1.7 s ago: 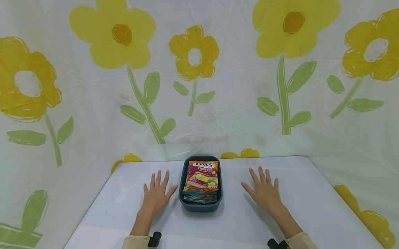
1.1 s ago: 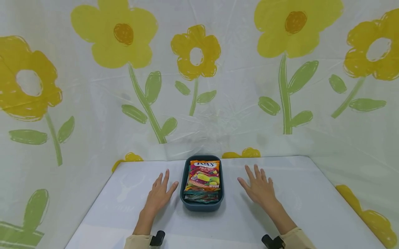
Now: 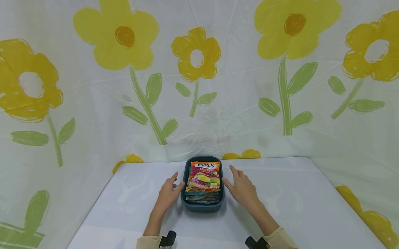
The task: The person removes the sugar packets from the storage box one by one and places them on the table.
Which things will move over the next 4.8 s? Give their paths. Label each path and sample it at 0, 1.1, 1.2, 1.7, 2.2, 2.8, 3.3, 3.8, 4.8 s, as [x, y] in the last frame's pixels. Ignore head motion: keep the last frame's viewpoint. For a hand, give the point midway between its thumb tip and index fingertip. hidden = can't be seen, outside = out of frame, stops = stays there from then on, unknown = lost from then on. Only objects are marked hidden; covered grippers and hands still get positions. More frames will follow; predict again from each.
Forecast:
right hand: [226, 174] [208, 170] [208, 170] [205, 174] [205, 172] [206, 168] [204, 167] [202, 164] [203, 163]

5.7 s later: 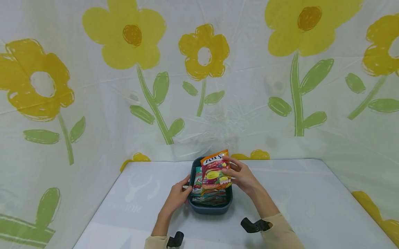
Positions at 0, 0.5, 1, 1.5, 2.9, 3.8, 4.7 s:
orange Fox's Fruits candy packet: [216, 172] [223, 170] [231, 171] [235, 173] [248, 177] [244, 177] [244, 177]
right hand: [222, 164] [231, 163] [239, 164] [246, 165] [259, 168] [255, 168] [248, 172]

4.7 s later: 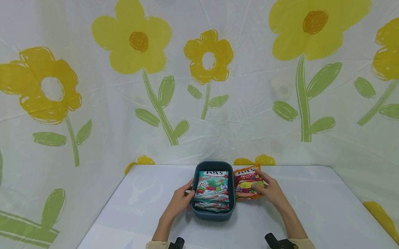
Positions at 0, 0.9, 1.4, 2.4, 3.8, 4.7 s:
right hand: [253, 177] [255, 184] [255, 185] [255, 187] [244, 189] [223, 189]

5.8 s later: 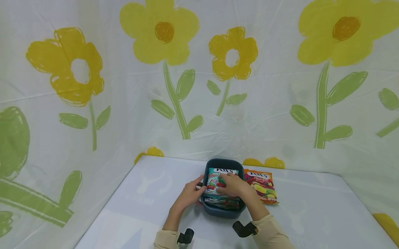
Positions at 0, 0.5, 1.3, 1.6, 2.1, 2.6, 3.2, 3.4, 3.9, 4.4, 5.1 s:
right hand: [217, 184] [219, 183] [220, 183] [221, 182] [223, 184] [225, 177] [222, 174] stops

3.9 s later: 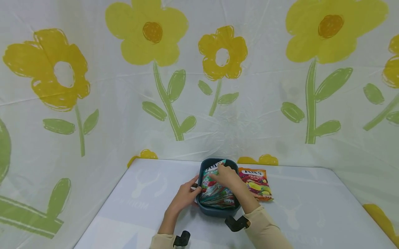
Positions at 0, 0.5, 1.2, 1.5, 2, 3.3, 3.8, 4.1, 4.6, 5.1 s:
teal Fox's Mint Blossom candy packet: [215, 180] [215, 179] [214, 179] [214, 179] [216, 181] [224, 182] [227, 182] [231, 183] [240, 181] [247, 180]
right hand: [213, 172] [213, 170] [215, 172] [215, 172] [218, 173] [228, 176] [231, 177] [236, 177] [246, 175] [256, 176]

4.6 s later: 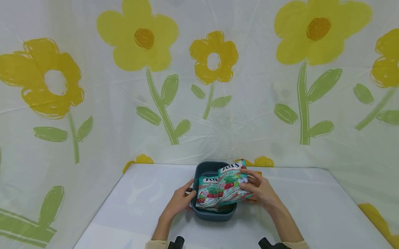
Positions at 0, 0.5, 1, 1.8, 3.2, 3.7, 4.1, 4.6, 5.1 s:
teal Fox's Mint Blossom candy packet: [234, 183] [241, 183] [246, 180] [259, 178] [277, 182] [278, 183] [278, 184] [277, 185] [278, 189]
right hand: [240, 177] [249, 178] [256, 176] [270, 173] [289, 175] [289, 177] [290, 177] [289, 177] [286, 184]

